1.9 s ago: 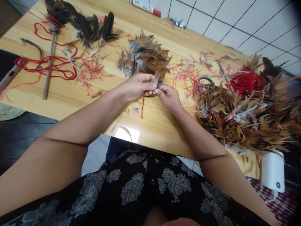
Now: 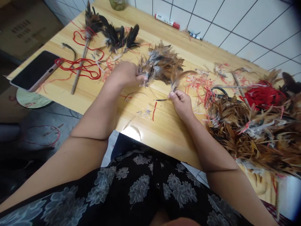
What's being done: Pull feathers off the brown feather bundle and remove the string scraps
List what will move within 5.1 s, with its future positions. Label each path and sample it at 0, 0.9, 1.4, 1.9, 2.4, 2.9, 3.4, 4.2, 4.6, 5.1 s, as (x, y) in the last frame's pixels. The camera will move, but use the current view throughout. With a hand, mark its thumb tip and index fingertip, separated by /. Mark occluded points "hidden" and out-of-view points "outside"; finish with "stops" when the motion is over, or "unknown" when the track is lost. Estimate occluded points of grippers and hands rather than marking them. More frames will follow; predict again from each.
left hand: (145, 81)/(136, 77) (152, 78)/(149, 70) unknown
right hand: (166, 90)/(169, 99) (167, 88)/(169, 99) (168, 86)/(169, 97) (169, 86)/(169, 97) (170, 87)/(169, 97) (167, 88)/(166, 97) (161, 89)/(168, 99) (171, 86)/(170, 96) (167, 86)/(167, 96) (164, 89)/(168, 98)

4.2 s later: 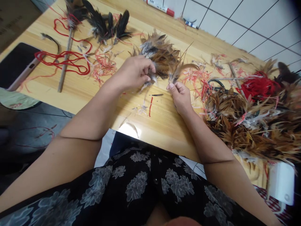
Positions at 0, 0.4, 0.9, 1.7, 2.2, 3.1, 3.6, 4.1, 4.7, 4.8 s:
small bunch of brown feathers: (176, 72) (174, 74) (170, 75) (177, 73) (176, 73) (170, 75) (176, 73) (175, 72) (173, 74) (172, 74)
left hand: (149, 79)/(153, 76) (157, 78)/(159, 82) (161, 85)/(160, 89) (142, 80)/(139, 81) (143, 81)/(144, 82) (163, 87)/(162, 84) (141, 81)/(139, 79) (144, 84)/(140, 83) (165, 84)/(157, 78) (167, 84)/(158, 79)
right hand: (167, 79)/(167, 90) (163, 80)/(164, 90) (160, 82)/(165, 93) (167, 79)/(166, 90) (166, 80)/(165, 90) (156, 83)/(167, 94) (166, 78)/(167, 91) (165, 80)/(168, 92) (161, 80)/(167, 93) (160, 80)/(168, 93)

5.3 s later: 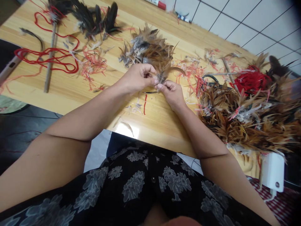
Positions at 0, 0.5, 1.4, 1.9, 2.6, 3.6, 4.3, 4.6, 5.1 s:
small bunch of brown feathers: (163, 71) (173, 67) (171, 67) (167, 69) (164, 72) (172, 67) (167, 68) (167, 69) (166, 70)
left hand: (162, 83)/(155, 79) (145, 75)/(145, 73) (145, 73)/(144, 71) (157, 74)/(153, 69) (166, 76)/(155, 70) (148, 77)/(149, 76) (159, 78)/(156, 76) (163, 82)/(157, 80) (159, 84)/(157, 79)
right hand: (149, 80)/(158, 91) (162, 72)/(163, 84) (162, 73)/(163, 86) (157, 76)/(161, 88) (150, 79)/(159, 90) (162, 71)/(164, 84) (159, 75)/(161, 86) (157, 76)/(160, 88) (153, 78)/(161, 89)

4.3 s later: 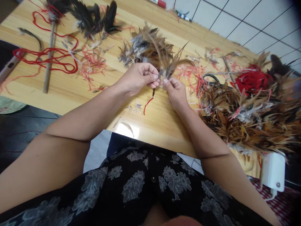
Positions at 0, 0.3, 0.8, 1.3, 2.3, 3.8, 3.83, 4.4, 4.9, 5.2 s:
small bunch of brown feathers: (167, 67) (167, 68) (166, 69) (171, 68) (175, 66) (166, 69) (166, 69) (166, 69) (173, 67) (171, 68)
left hand: (159, 77)/(156, 76) (163, 82)/(157, 79) (159, 83)/(157, 79) (160, 74)/(151, 72) (159, 82)/(159, 82) (159, 75)/(151, 83) (159, 75)/(151, 83) (161, 79)/(156, 83) (155, 72)/(151, 74) (156, 84)/(158, 82)
right hand: (159, 74)/(161, 85) (157, 75)/(160, 88) (153, 78)/(161, 89) (160, 74)/(161, 85) (164, 70)/(164, 83) (152, 77)/(163, 90) (152, 77)/(163, 90) (153, 77)/(162, 88) (159, 72)/(163, 83) (159, 73)/(163, 85)

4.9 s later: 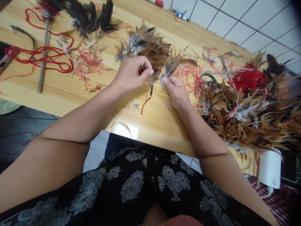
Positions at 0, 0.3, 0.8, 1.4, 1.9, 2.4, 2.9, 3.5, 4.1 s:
small bunch of brown feathers: (171, 66) (168, 67) (164, 69) (164, 70) (163, 69) (161, 65) (163, 69) (158, 68) (157, 68)
left hand: (152, 72)/(148, 73) (154, 83)/(156, 81) (152, 82)/(151, 83) (152, 79)/(157, 79) (157, 81)/(156, 84) (159, 79)/(151, 81) (170, 81)/(154, 82) (166, 87)/(156, 84) (164, 85)/(154, 83)
right hand: (157, 71)/(161, 82) (156, 72)/(161, 85) (150, 76)/(161, 89) (148, 78)/(160, 89) (148, 79)/(160, 89) (148, 79)/(159, 89) (149, 80)/(157, 88) (147, 86)/(154, 92) (150, 83)/(158, 91)

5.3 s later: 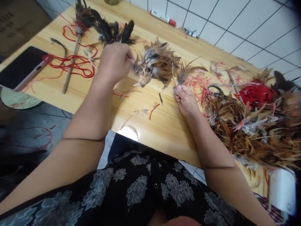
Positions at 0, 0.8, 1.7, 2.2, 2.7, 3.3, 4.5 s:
small bunch of brown feathers: (182, 75) (185, 74) (175, 76) (174, 78) (180, 77) (178, 77) (176, 77)
left hand: (138, 62)/(134, 64) (135, 81)/(136, 80) (172, 89)/(165, 86) (168, 92)/(166, 90) (133, 63)/(133, 63) (133, 71)/(133, 71) (169, 90)/(165, 88)
right hand: (172, 79)/(177, 91) (173, 80)/(179, 90) (167, 82)/(172, 96) (164, 88)/(169, 97) (170, 84)/(173, 95) (170, 86)/(172, 96) (164, 84)/(172, 97)

